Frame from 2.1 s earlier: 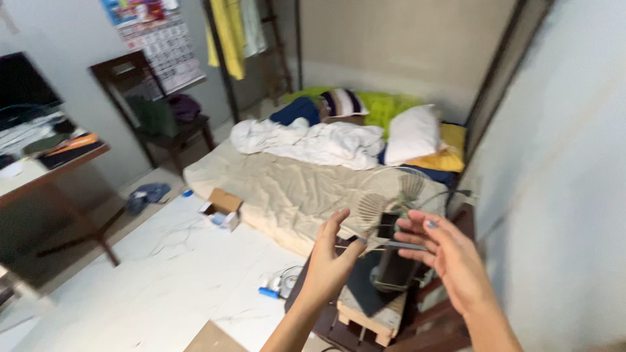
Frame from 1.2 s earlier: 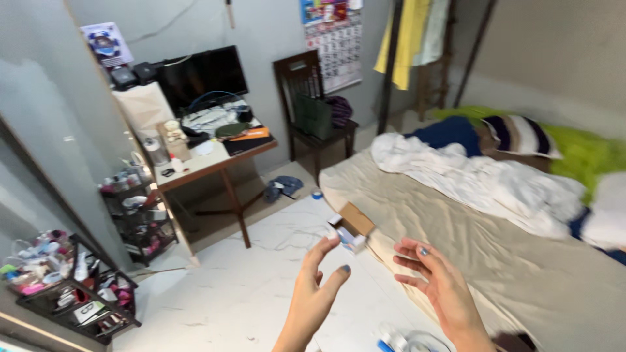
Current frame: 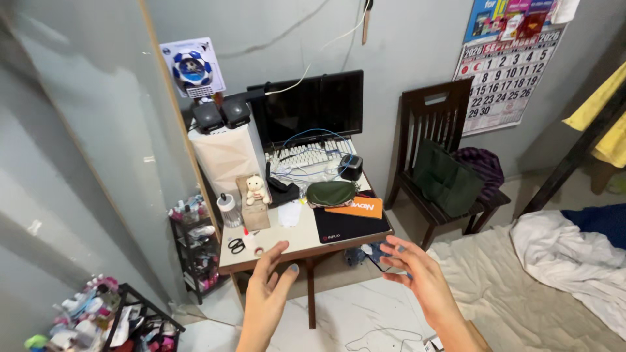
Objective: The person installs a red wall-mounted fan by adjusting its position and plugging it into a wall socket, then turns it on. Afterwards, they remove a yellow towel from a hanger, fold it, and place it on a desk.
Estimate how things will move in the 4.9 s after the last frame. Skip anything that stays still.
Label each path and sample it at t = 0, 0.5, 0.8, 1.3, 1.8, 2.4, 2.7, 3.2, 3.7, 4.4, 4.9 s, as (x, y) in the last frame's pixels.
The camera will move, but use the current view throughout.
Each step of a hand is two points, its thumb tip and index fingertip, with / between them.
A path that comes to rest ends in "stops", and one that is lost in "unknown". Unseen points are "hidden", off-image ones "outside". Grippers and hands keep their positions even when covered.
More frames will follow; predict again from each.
white fan power cord with plug: hidden hidden hidden outside outside outside outside outside (305, 19) outside outside
left hand: (291, 273)/(283, 250) (307, 209)/(300, 199) (315, 186)/(303, 177) (311, 147)/(301, 136) (303, 34)/(296, 16) outside outside outside outside outside outside
right hand: (404, 251)/(390, 240) (375, 176)/(367, 178) (365, 155)/(358, 157) (343, 120)/(336, 124) (347, 26)/(341, 20) outside outside outside outside outside outside

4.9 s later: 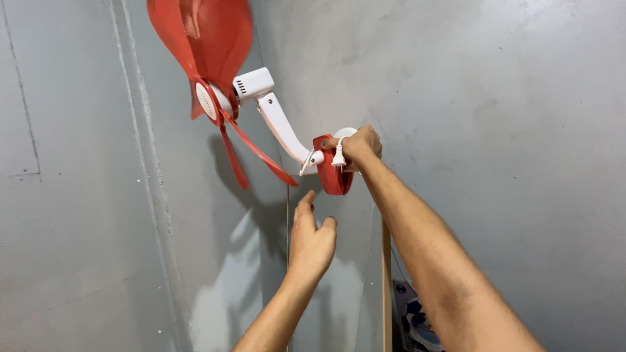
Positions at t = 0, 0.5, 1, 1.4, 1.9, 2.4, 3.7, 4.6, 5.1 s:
red and white fan: (246, 93) (250, 44) (353, 25) (623, 14) outside outside hidden hidden hidden
white fan power cord with plug: (339, 158) (420, 232) outside outside hidden hidden hidden hidden hidden
left hand: (328, 220)/(310, 191) (331, 204)/(308, 174) (419, 193)/(393, 163) (624, 175)/(567, 141) outside outside outside outside outside
right hand: (323, 147)/(351, 143) (351, 104)/(385, 90) (464, 74)/(522, 59) outside outside unknown

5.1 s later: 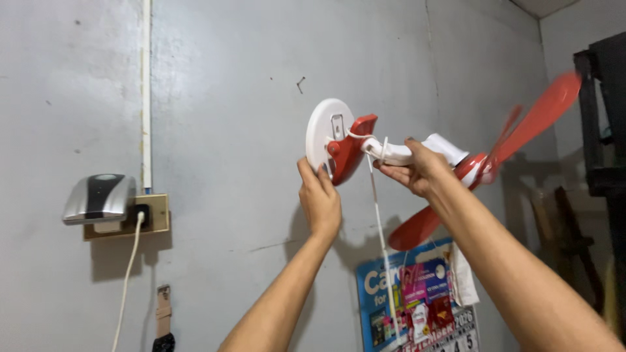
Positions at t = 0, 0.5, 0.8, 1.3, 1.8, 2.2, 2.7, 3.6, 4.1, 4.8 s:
red and white fan: (445, 158) (407, 215) (404, 232) (407, 227) (394, 160) (375, 152) (363, 148) (358, 137) stops
white fan power cord with plug: (385, 259) (380, 306) (370, 313) (388, 314) (390, 261) (351, 243) (332, 226) (339, 209) (316, 202) (336, 204)
left hand: (320, 170)/(315, 163) (318, 159)/(312, 155) (319, 163)/(312, 160) (324, 161)/(317, 151) (284, 168)/(271, 140) (267, 164)/(264, 134) (268, 143)/(264, 124) (297, 92)/(295, 88) (299, 91)/(294, 85) (303, 95)/(298, 91)
right hand: (408, 140)/(397, 156) (401, 178)/(387, 210) (387, 224)/(403, 228) (391, 196)/(401, 178) (365, 132)/(374, 113) (349, 125)/(354, 108) (347, 129)/(352, 113) (346, 119)/(352, 102) (343, 118)/(346, 99) (345, 119)/(346, 102)

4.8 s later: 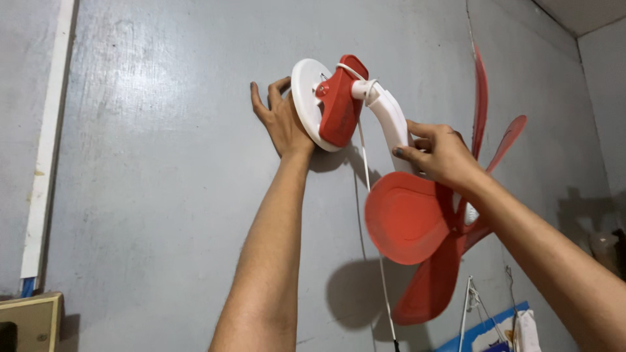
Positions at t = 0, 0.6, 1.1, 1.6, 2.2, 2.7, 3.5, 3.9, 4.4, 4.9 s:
red and white fan: (423, 186) (424, 188) (436, 195) (436, 220) (410, 250) (428, 281) (431, 296) (407, 291) (404, 289) (393, 282)
white fan power cord with plug: (389, 318) (369, 329) outside outside outside outside outside outside outside outside
left hand: (319, 109)/(310, 103) (318, 103)/(310, 98) (300, 127)/(298, 97) (299, 156)/(283, 114) (257, 160)/(266, 178) (328, 266)/(312, 218) (346, 308)/(338, 292) (312, 302)/(309, 292) (257, 332)/(254, 320) outside
right hand: (397, 149)/(396, 120) (398, 150)/(396, 120) (402, 159)/(402, 144) (419, 150)/(401, 184) (372, 175)/(390, 159) (346, 211)/(373, 147) (380, 344)/(489, 253) (363, 347)/(447, 261) outside/(436, 256) outside/(425, 234)

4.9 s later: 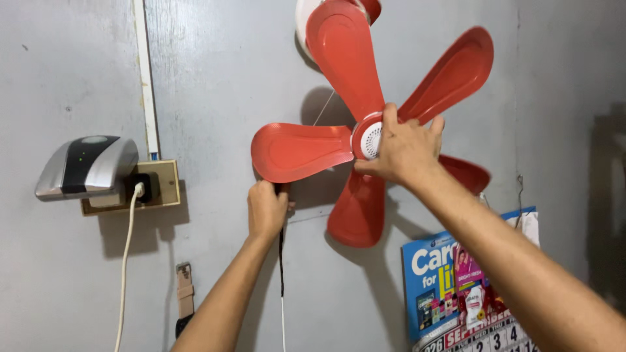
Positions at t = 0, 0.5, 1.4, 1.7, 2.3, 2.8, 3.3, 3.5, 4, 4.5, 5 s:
red and white fan: (372, 132) (380, 139) (388, 144) stops
white fan power cord with plug: (282, 256) (260, 275) (105, 198) (12, 190) outside (13, 244) (19, 273) outside (21, 263) (22, 251) (19, 255)
left hand: (287, 181)/(286, 190) (259, 194)/(263, 198) (101, 41)/(120, 26) (72, 102)/(47, 71) outside outside outside outside (78, 287)/(83, 311) (88, 275)/(102, 279) (86, 277)/(105, 260)
right hand: (362, 172)/(396, 107) (358, 181)/(412, 109) (155, 313)/(145, 264) (49, 236)/(19, 201) outside outside outside outside outside (195, 337)/(203, 303) (305, 259)/(322, 230)

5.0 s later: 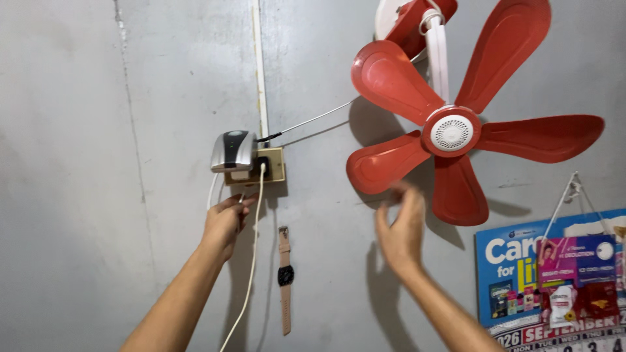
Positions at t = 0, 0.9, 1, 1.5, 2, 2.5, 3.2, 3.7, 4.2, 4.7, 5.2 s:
white fan power cord with plug: (211, 191) (212, 185) (212, 186) (212, 188) (220, 191) (216, 194) (213, 198) (209, 199) (222, 191) (222, 191) (225, 196)
left hand: (242, 208)/(250, 200) (235, 200)/(241, 190) (235, 200)/(241, 190) (232, 202)/(242, 197) (236, 201)/(247, 200) (249, 209)/(254, 209) (242, 208)/(248, 204) (243, 195)/(248, 194) (231, 198)/(209, 188) (275, 223)/(259, 199) (221, 173)/(220, 168)
right hand: (381, 205)/(394, 186) (426, 129)/(489, 106) (425, 125)/(488, 106) (418, 134)/(484, 115) (423, 158)/(461, 134) (345, 210)/(359, 182) (321, 229)/(330, 198) (327, 229)/(336, 200) (340, 243)/(348, 216) (373, 260)/(382, 234) (375, 271)/(381, 245)

